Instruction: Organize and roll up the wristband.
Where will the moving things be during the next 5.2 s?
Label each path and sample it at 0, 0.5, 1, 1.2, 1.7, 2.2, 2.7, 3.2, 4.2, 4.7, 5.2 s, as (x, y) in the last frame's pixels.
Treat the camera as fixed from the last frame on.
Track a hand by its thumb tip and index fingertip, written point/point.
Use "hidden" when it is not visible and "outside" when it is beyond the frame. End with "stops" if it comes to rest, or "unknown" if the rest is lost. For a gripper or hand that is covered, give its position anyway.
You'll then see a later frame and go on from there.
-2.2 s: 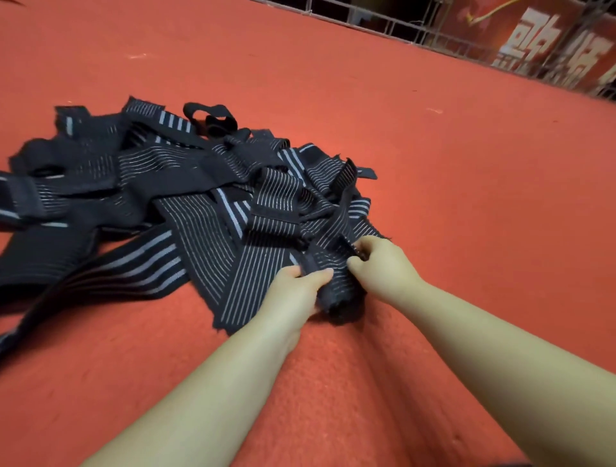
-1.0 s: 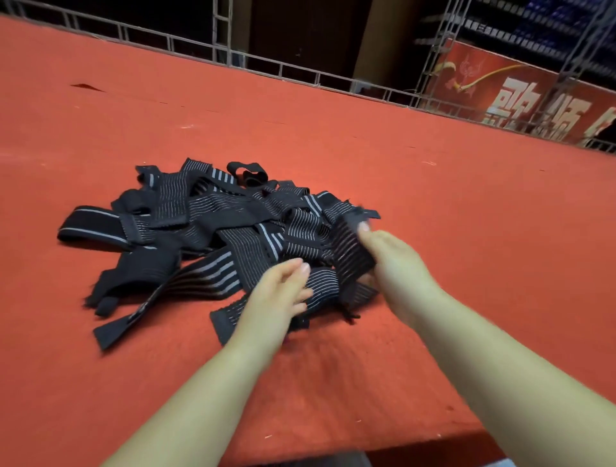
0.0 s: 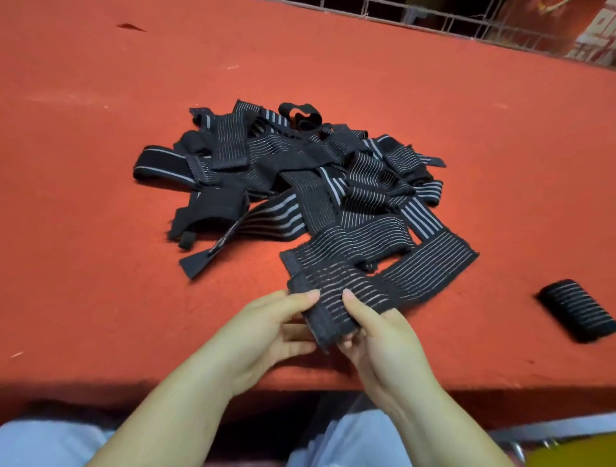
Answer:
black pinstriped wristband: (385, 284) (362, 294) (359, 317) (377, 324) (351, 325) (349, 328) (349, 328) (349, 328) (349, 328) (416, 338) (404, 339)
black pinstriped wristband with velcro patch: (348, 244) (348, 244) (348, 244) (348, 244) (348, 244) (353, 245) (373, 239) (362, 243) (360, 309) (357, 311) (352, 298)
left hand: (320, 299)/(331, 296) (245, 312)/(246, 306) (302, 308)/(306, 284) (326, 309)/(326, 287) (330, 291)/(322, 278) (319, 266)/(298, 254) (346, 241)/(351, 209) (337, 236)/(349, 243) (261, 319)/(234, 340) (270, 305)/(256, 318) (258, 276)/(253, 287)
right hand: (338, 294)/(327, 291) (418, 275)/(436, 262) (422, 313)/(423, 343) (446, 320)/(462, 330) (452, 319)/(464, 288) (331, 284)/(349, 241) (343, 265)/(339, 284) (392, 223)/(347, 222) (349, 289)/(354, 270) (352, 302)/(341, 301) (364, 290)/(347, 279)

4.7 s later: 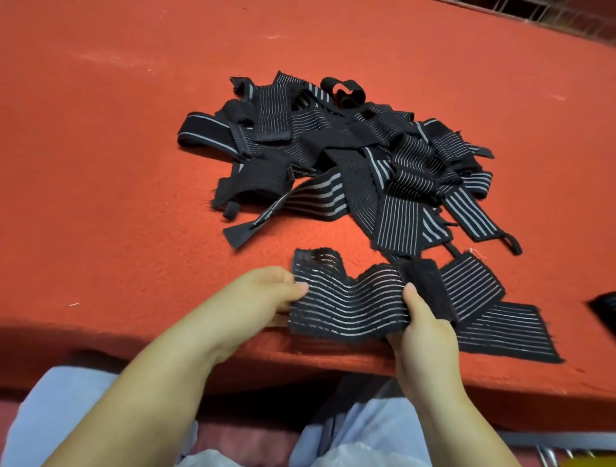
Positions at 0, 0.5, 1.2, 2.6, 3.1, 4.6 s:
black pinstriped wristband: (472, 332) (455, 332) stops
black pinstriped wristband with velcro patch: (399, 299) (395, 285) (440, 280) (378, 289) (380, 291) (423, 310)
left hand: (318, 283)/(305, 295) (305, 253)/(302, 264) (291, 266)/(282, 268) (267, 280)/(265, 283) (264, 289)/(253, 290) (423, 311)/(437, 298)
right hand: (397, 289)/(386, 286) (414, 277)/(395, 265) (401, 274)/(399, 265) (354, 287)/(380, 256) (356, 289)/(382, 259) (473, 319)/(495, 326)

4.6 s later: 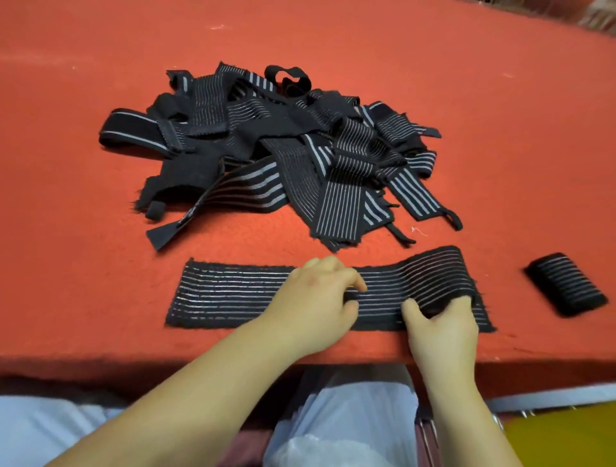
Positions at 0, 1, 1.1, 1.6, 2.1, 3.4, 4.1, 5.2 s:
black pinstriped wristband: (371, 313) (371, 313) (371, 313) (260, 430) (244, 428) (244, 423) (233, 399) (237, 329)
black pinstriped wristband with velcro patch: (361, 294) (319, 297) (321, 296) (249, 378) (241, 373) (244, 361) (239, 346) (239, 314)
left hand: (352, 295)/(367, 280) (196, 284)/(167, 272) (194, 288)/(172, 287) (236, 267)/(233, 254) (222, 281)/(227, 269) (221, 290)/(217, 281) (213, 289)/(212, 286) (229, 284)/(213, 278)
right hand: (408, 297)/(429, 302) (319, 273)/(320, 259) (295, 276)/(306, 269) (247, 320)/(260, 309) (255, 276)/(237, 276) (255, 273)/(249, 267) (249, 278)/(244, 269) (254, 282)/(244, 286)

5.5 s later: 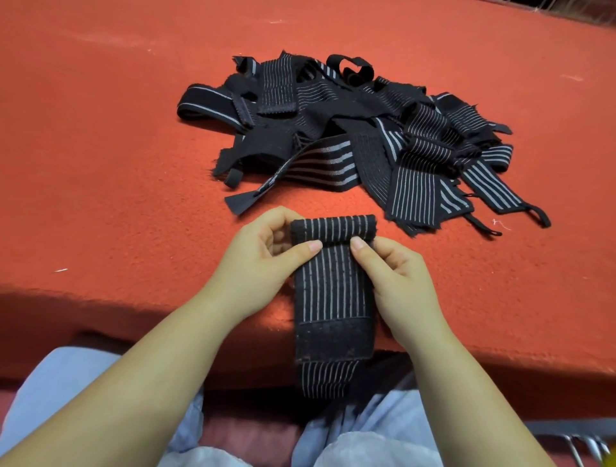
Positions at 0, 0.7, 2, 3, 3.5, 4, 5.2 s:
black pinstriped wristband: (333, 299) (334, 296) (330, 298) (339, 304) (385, 339) (373, 334) (350, 322)
black pinstriped wristband with velcro patch: (333, 284) (334, 282) (330, 279) (342, 278) (391, 311) (374, 323) (350, 322)
left hand: (323, 245)/(315, 235) (323, 257)/(330, 237) (320, 260)/(324, 231) (326, 274)/(345, 240) (407, 346)/(413, 249) (422, 360)/(421, 287) (380, 330)/(363, 280)
right hand: (350, 240)/(338, 261) (352, 251)/(351, 220) (352, 244)/(341, 239) (352, 241)/(345, 253) (434, 283)/(410, 271) (385, 263)/(371, 295) (379, 262)/(325, 283)

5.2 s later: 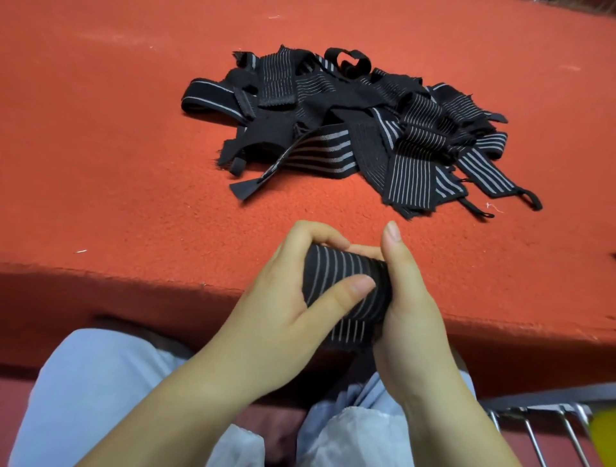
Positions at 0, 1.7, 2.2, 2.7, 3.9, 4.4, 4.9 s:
black pinstriped wristband: (346, 284) hidden hidden hidden outside outside outside
black pinstriped wristband with velcro patch: (346, 284) hidden hidden hidden outside outside outside

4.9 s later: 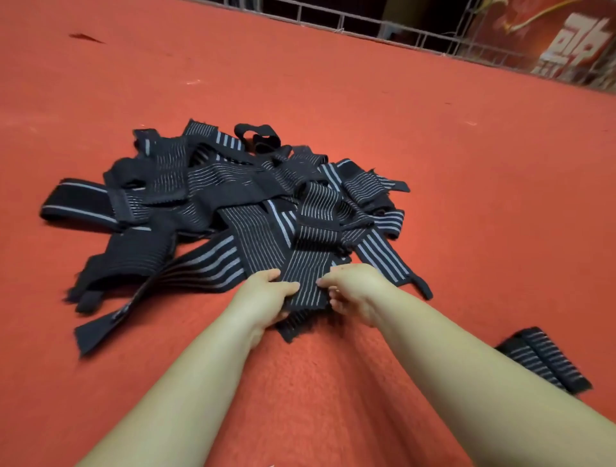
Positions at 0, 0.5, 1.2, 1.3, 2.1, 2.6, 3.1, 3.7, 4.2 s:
black pinstriped wristband: (313, 250) (306, 262) (260, 309) (264, 323) (255, 341) (262, 313) (169, 361) (249, 377) (255, 393)
black wristband with wide-striped end and loop: (337, 262) (281, 337) (215, 355) (216, 366) (183, 415) (236, 355) (286, 298) stops
left hand: (299, 282)/(291, 268) (285, 313)/(297, 301) (231, 270)/(259, 275) (235, 289)/(252, 279) (205, 324)/(218, 320) (176, 316)/(166, 294) (160, 349)/(177, 353) (129, 356)/(133, 365) (98, 396)/(92, 381)
right hand: (314, 284)/(323, 274) (321, 226)/(309, 230) (258, 325)/(232, 314) (253, 324)/(224, 323) (325, 263)/(311, 284) (248, 261)/(250, 267) (142, 362)/(157, 288) (321, 301)/(322, 318) (352, 355)/(363, 378)

